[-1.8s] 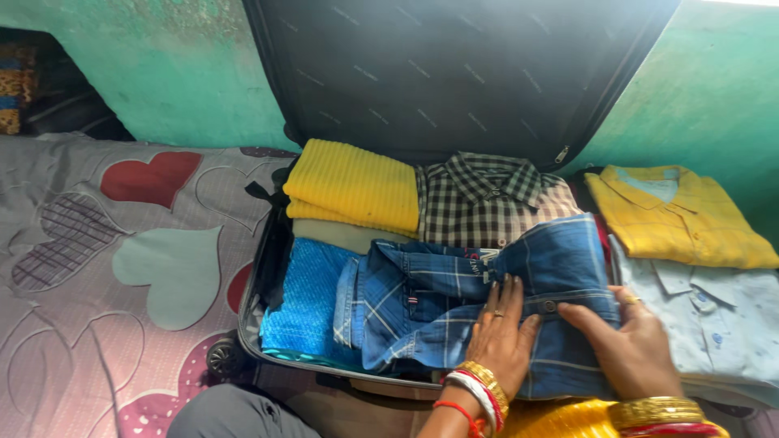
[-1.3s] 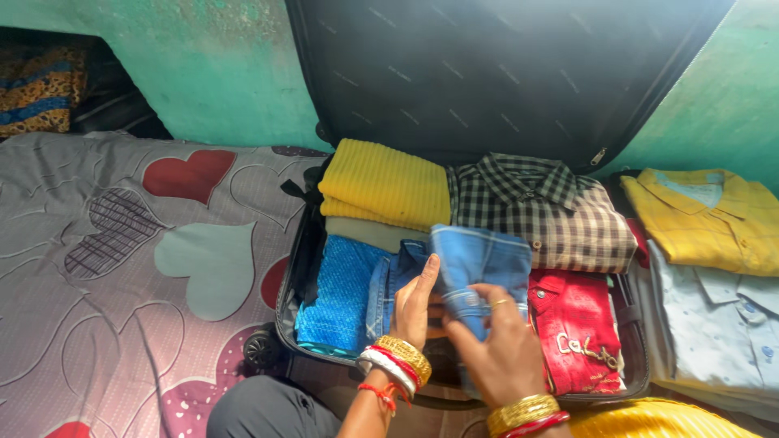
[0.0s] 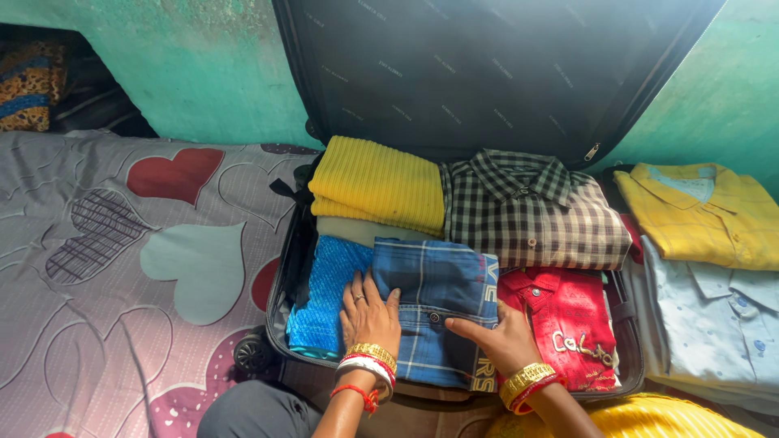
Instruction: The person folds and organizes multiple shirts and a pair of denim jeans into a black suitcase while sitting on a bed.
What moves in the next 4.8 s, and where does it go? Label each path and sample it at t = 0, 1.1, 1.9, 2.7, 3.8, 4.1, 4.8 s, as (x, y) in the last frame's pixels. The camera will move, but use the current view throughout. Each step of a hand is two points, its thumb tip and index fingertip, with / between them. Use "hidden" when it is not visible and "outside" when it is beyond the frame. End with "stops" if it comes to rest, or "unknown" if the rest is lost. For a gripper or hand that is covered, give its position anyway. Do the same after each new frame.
blue plaid shirt with denim collar: (435, 310) (460, 301) (465, 304) (456, 301) (464, 295) stops
left hand: (397, 291)/(368, 271) (409, 281)/(378, 269) (414, 287)/(387, 288) (399, 278)/(384, 271) (481, 382)/(448, 274) (477, 388)/(449, 273) (436, 325)/(420, 287)
right hand: (455, 323)/(465, 309) (480, 312)/(471, 278) (518, 242)/(517, 252) (449, 298)/(474, 248) (467, 315)/(487, 258) (468, 315)/(489, 257) (460, 351)/(487, 254)

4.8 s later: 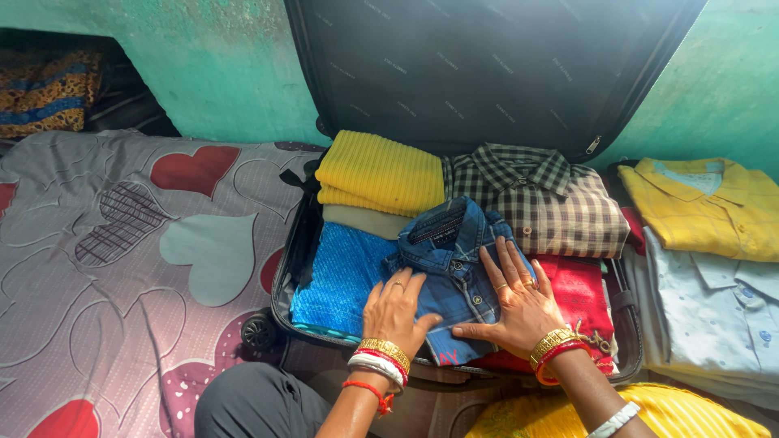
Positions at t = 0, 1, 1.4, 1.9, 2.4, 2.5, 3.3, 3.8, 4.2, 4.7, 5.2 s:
blue plaid shirt with denim collar: (455, 282) (456, 283) (453, 284) (469, 287) (515, 280) (512, 274) (502, 275) (503, 280) stops
left hand: (434, 312)/(418, 274) (402, 272)/(383, 264) (416, 282)/(393, 294) (419, 269)/(404, 271) (486, 265)/(469, 227) (502, 277)/(489, 233) (470, 237)/(473, 209) (474, 228)/(460, 229) (480, 229)/(469, 227) (483, 230)/(470, 231) (473, 222)/(474, 230)
right hand: (456, 337)/(485, 245) (471, 301)/(490, 249) (479, 292)/(528, 257) (494, 303)/(525, 273) (561, 278)/(598, 257) (548, 277)/(570, 259) (505, 278)/(533, 244) (502, 283)/(499, 238) stops

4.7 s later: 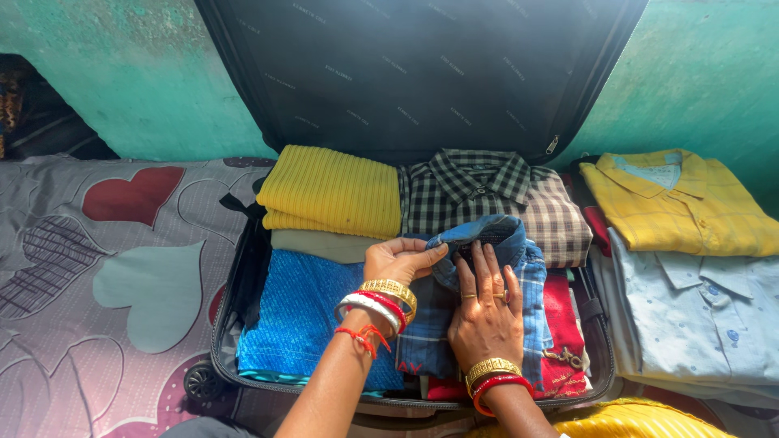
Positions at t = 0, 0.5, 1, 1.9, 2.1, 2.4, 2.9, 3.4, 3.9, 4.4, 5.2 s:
left hand: (444, 247)/(432, 247) (434, 238)/(437, 245) (428, 252)/(406, 216) (437, 252)/(430, 243) (431, 245)/(428, 234) (431, 243)/(432, 232) (451, 280)/(461, 262) (452, 255)/(443, 246) (423, 236)/(420, 236) (428, 234)/(411, 243) (457, 272)/(426, 231)
right hand: (465, 302)/(462, 255) (463, 303)/(461, 256) (465, 304)/(462, 254) (469, 305)/(512, 255) (469, 302)/(508, 254) (467, 302)/(505, 253) (468, 302)/(484, 268) (465, 302)/(491, 258) (465, 303)/(490, 260) (464, 302)/(489, 259) (463, 296)/(502, 250)

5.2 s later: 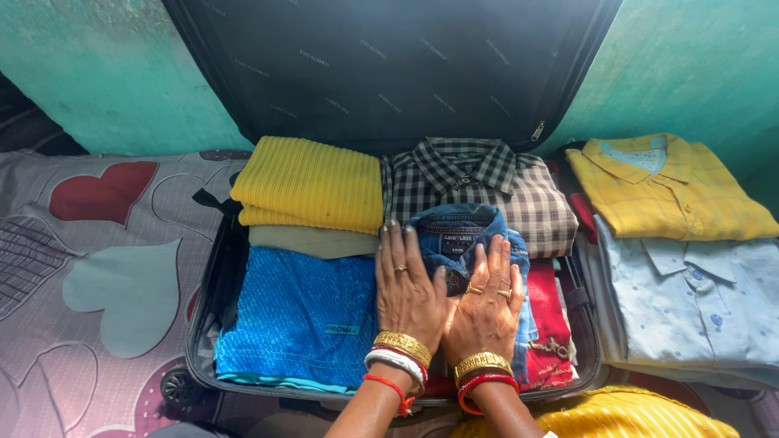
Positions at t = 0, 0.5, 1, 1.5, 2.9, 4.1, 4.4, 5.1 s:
left hand: (443, 268)/(410, 226) (434, 257)/(406, 220) (449, 273)/(417, 223) (424, 305)/(396, 257) (403, 306)/(390, 309) (399, 295)/(378, 294) (376, 282)/(377, 303) (364, 304)/(362, 282)
right hand: (450, 292)/(488, 244) (453, 298)/(488, 244) (453, 295)/(489, 242) (461, 303)/(488, 251) (542, 323)/(543, 311) (524, 311)/(528, 322) (503, 329)/(523, 329) (515, 320)/(534, 325)

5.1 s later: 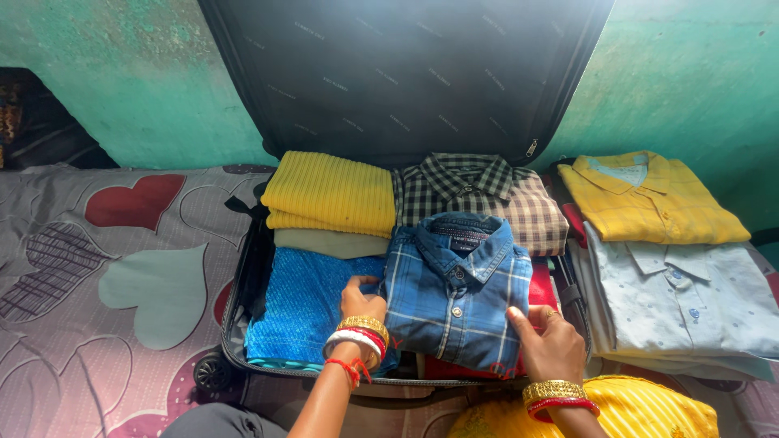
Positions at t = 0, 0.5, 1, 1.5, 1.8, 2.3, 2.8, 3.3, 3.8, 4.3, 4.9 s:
blue plaid shirt with denim collar: (458, 294) (458, 290) (451, 289) (453, 288) (456, 289) (451, 289) (450, 288) (450, 293) (454, 293) (458, 299) (423, 225)
left hand: (375, 297)/(373, 279) (452, 298)/(432, 263) (448, 295)/(418, 253) (443, 241)/(418, 244) (430, 239)/(421, 242) (422, 229)/(417, 236) (444, 273)/(413, 237) (437, 302)/(413, 259) (406, 323)/(403, 285) (414, 344)/(403, 310) (405, 246)/(333, 164)
right hand: (510, 308)/(527, 314) (470, 298)/(492, 260) (465, 300)/(493, 253) (461, 299)/(493, 254) (460, 300)/(493, 255) (459, 300)/(492, 255) (460, 296)/(494, 252) (461, 301)/(495, 254) (459, 314)/(499, 269) (473, 317)/(516, 324) (449, 239)/(450, 215)

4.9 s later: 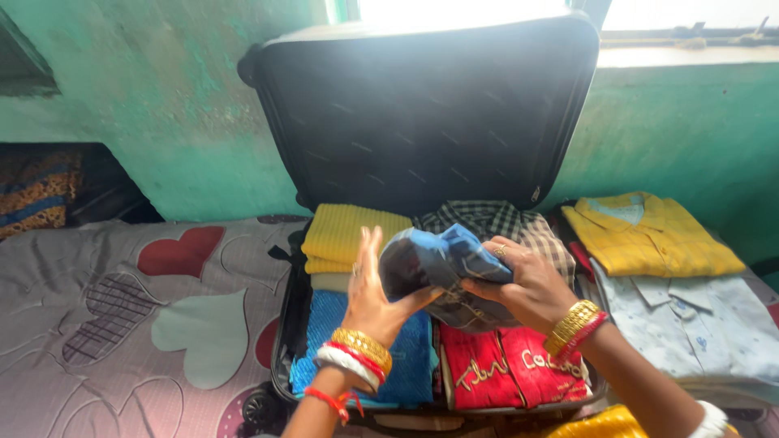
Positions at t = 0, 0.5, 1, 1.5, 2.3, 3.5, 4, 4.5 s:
blue plaid shirt with denim collar: (448, 275) (463, 261) (482, 269) (475, 286) (499, 273) (499, 280) (477, 297) (485, 305)
left hand: (434, 292)/(374, 227) (480, 221)/(465, 222) (489, 217)/(484, 234) (465, 218)/(471, 242) (480, 313)/(479, 225) (448, 248)/(445, 259) (419, 240)/(419, 246) (405, 239)/(411, 257)
right hand: (469, 286)/(469, 266) (486, 228)/(482, 197) (508, 219)/(506, 207) (491, 242)/(493, 225) (541, 206)/(523, 222) (562, 234)/(540, 241) (537, 263)/(517, 264) (550, 273)/(529, 271)

